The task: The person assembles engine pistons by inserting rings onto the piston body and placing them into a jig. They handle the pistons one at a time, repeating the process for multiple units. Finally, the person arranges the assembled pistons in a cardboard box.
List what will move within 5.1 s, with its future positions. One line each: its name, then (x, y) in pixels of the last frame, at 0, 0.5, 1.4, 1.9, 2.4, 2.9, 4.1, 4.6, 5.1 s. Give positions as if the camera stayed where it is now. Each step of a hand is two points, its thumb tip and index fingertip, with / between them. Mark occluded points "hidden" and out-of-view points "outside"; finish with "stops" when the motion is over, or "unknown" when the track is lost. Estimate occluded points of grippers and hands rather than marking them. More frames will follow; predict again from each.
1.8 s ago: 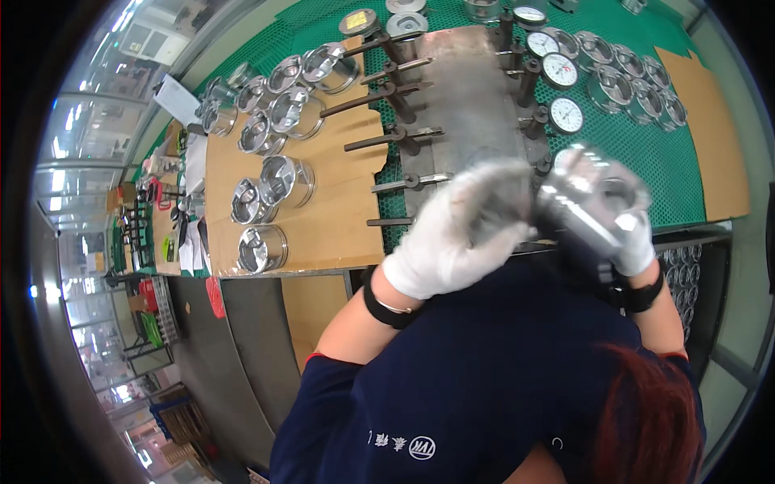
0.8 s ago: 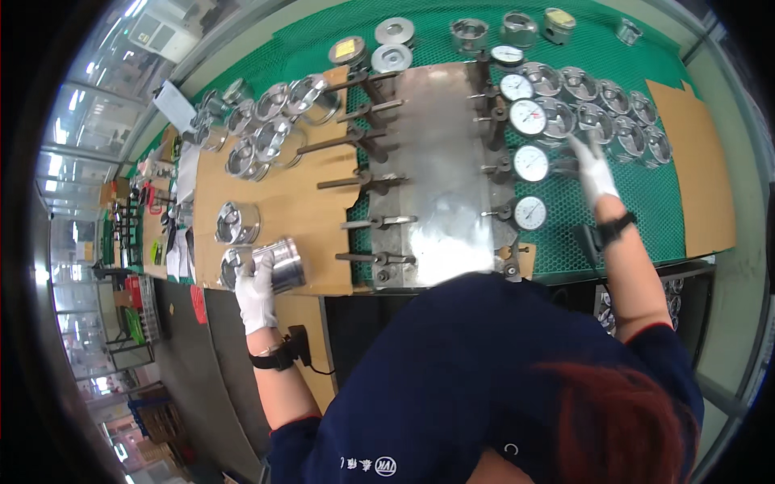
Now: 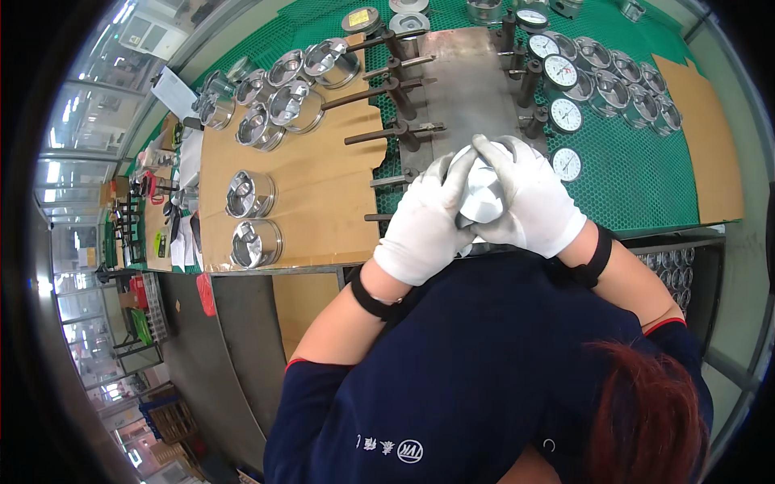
silver aluminum piston: (482, 191) (491, 162) (513, 189) (674, 156) (668, 150) (677, 153) stops
silver aluminum piston: (256, 243) (256, 243) (256, 243) (253, 253) (252, 257) (474, 209) (494, 158) (495, 156) (499, 194)
left hand: (475, 222)/(470, 153) (486, 199)/(477, 131) (488, 196)/(480, 160) (267, 218)/(237, 208) (258, 237)/(247, 243) (407, 196)/(416, 194) (490, 199)/(479, 128) (487, 195)/(477, 126) (466, 186)/(460, 147)
right hand: (485, 220)/(485, 139) (511, 226)/(522, 180) (524, 213)/(528, 157) (678, 165)/(671, 168) (675, 153)/(680, 155) (512, 260)/(503, 151) (511, 227)/(523, 180) (510, 225)/(521, 180) (505, 225)/(514, 167)

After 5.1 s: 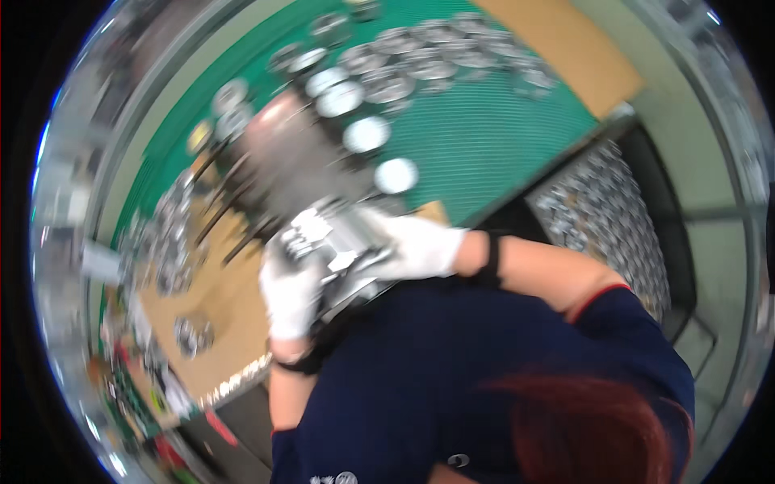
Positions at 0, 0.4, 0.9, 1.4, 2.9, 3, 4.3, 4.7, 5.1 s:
silver aluminum piston: (339, 248) (465, 138) (511, 98) (500, 88) stops
silver aluminum piston: (193, 333) (192, 331) (192, 329) (238, 343) (302, 228) (303, 228) (557, 116) stops
left hand: (319, 252)/(299, 221) (190, 264)/(173, 252) (201, 321)/(189, 332) (211, 333)/(225, 332) (345, 245)/(300, 197) (345, 245)/(299, 197) (289, 279)/(286, 259) (260, 280)/(252, 265) (160, 288)/(148, 292)
right hand: (368, 264)/(354, 208) (494, 138)/(469, 135) (518, 98)/(511, 111) (511, 91)/(508, 89) (383, 258)/(377, 208) (383, 258)/(377, 208) (566, 115)/(562, 119) (588, 123)/(587, 125) (595, 189)/(597, 181)

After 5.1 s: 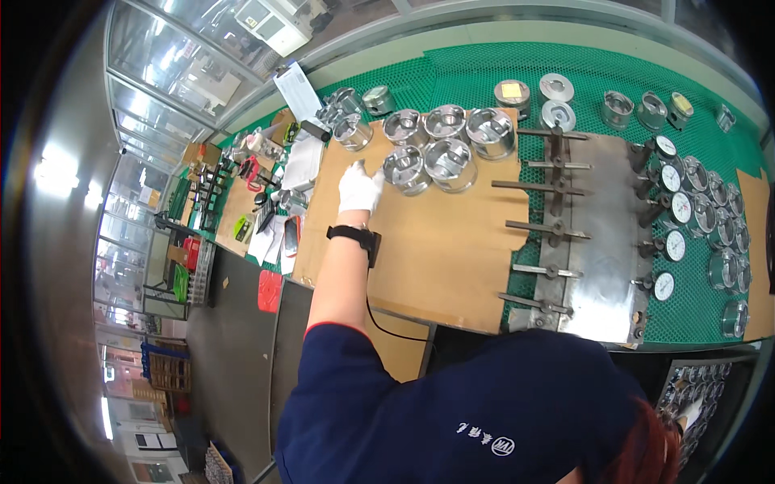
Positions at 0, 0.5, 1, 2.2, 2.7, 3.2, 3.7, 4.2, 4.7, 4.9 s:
silver aluminum piston: (407, 169) (407, 169) (407, 169) (441, 285) (579, 342) (611, 297) (621, 280) (620, 274) (681, 318) (724, 308)
silver aluminum piston: (404, 128) (404, 128) (404, 128) (456, 230) stops
silver aluminum piston: (352, 132) (352, 134) (369, 152) (401, 239) (414, 244) stops
left hand: (379, 169)/(359, 160) (359, 140)/(349, 132) (399, 144)/(386, 126) (431, 255)/(443, 227) (582, 337)/(551, 255) (597, 316)/(616, 264) (605, 304)/(614, 249) (604, 299)/(611, 243) (636, 328)/(645, 283) (524, 231)/(506, 199)
right hand: (702, 390)/(707, 385) (683, 432)/(685, 431) (686, 415)/(690, 414) (716, 284)/(720, 266) (580, 386)/(608, 269) (594, 315)/(620, 251) (611, 328)/(624, 289) (611, 328)/(625, 287) (685, 327)/(681, 290) (728, 324)/(726, 305)

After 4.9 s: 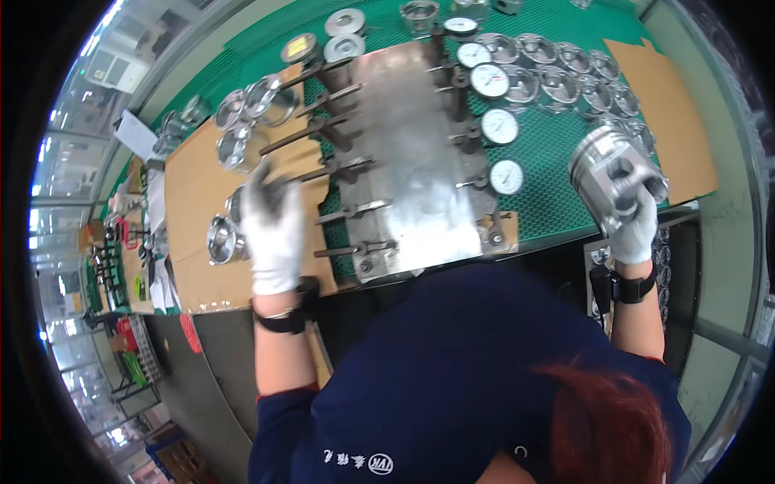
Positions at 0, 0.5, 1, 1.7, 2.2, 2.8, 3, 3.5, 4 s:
silver aluminum piston: (615, 177) (569, 133) stops
silver aluminum piston: (246, 208) (261, 216) (323, 241) (423, 213) (426, 186) (427, 184) (423, 182) (564, 216) (552, 168)
left hand: (294, 187)/(270, 163) (280, 217)/(262, 211) (285, 248)/(308, 232) (426, 242)/(401, 181) (432, 221)/(405, 153) (432, 218)/(403, 152) (429, 219)/(402, 154) (367, 204)/(371, 159) (257, 157)/(246, 150)
right hand: (630, 193)/(620, 173) (579, 133)/(572, 134) (500, 208)/(484, 171) (438, 244)/(437, 171) (457, 241)/(462, 199) (455, 241)/(465, 193) (452, 243)/(463, 195) (583, 207)/(559, 190) (562, 170)/(551, 184)

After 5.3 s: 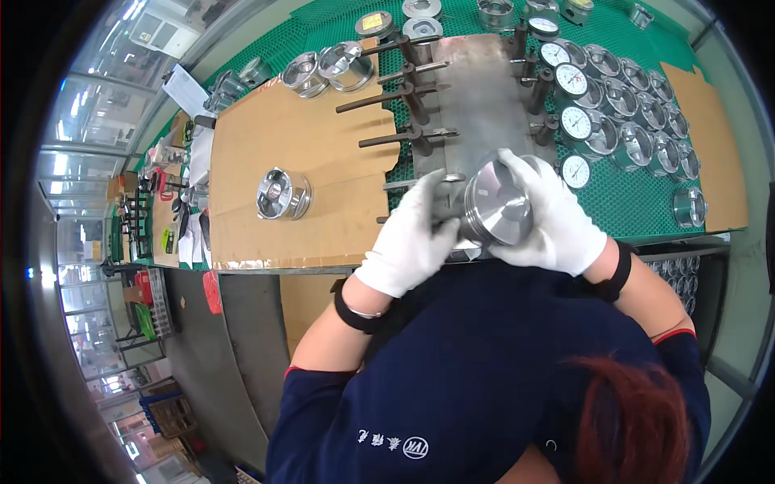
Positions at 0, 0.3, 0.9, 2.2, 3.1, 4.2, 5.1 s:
silver aluminum piston: (282, 195) (282, 195) (282, 195) (285, 194) (468, 222) (502, 168) (503, 164)
silver aluminum piston: (487, 203) (494, 190) (503, 166) (668, 206) (669, 197) stops
left hand: (454, 221)/(444, 175) (493, 221)/(483, 157) (506, 205)/(487, 131) (295, 194)/(277, 191) (419, 230)/(429, 203) (497, 202)/(486, 135) (501, 198)/(485, 133)
right hand: (501, 246)/(504, 152) (503, 227)/(502, 149) (517, 230)/(531, 184) (676, 204)/(670, 203) (508, 269)/(514, 173) (520, 236)/(529, 187) (519, 233)/(529, 186)

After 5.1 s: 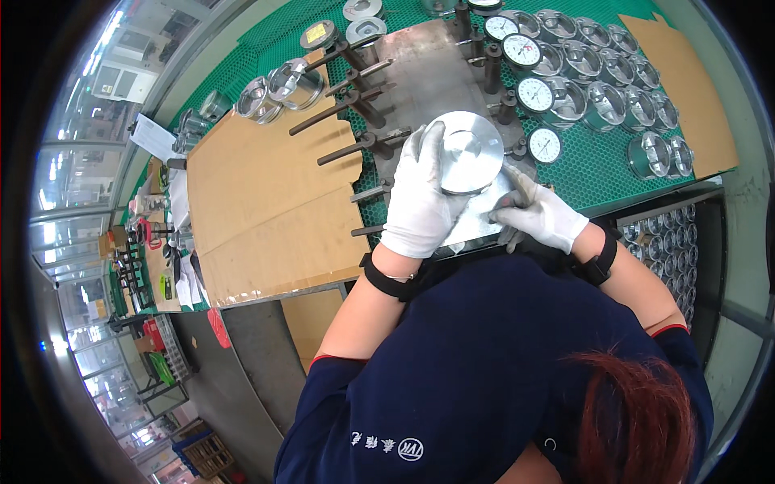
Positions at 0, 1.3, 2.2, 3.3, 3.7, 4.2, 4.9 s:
silver aluminum piston: (464, 154) (616, 165) (616, 159) stops
silver aluminum piston: (258, 100) (262, 105) (442, 205) (469, 158) (467, 157) (468, 157) (553, 226)
left hand: (472, 187)/(441, 124) (280, 101)/(271, 95) (398, 224)/(413, 207) (478, 194)/(448, 126) (478, 193)/(448, 123) (477, 190)/(446, 122) (499, 235)/(522, 203)
right hand: (497, 219)/(502, 168) (634, 164)/(627, 167) (460, 261)/(451, 137) (500, 218)/(503, 167) (499, 215)/(502, 167) (499, 214)/(503, 166) (583, 230)/(573, 175)

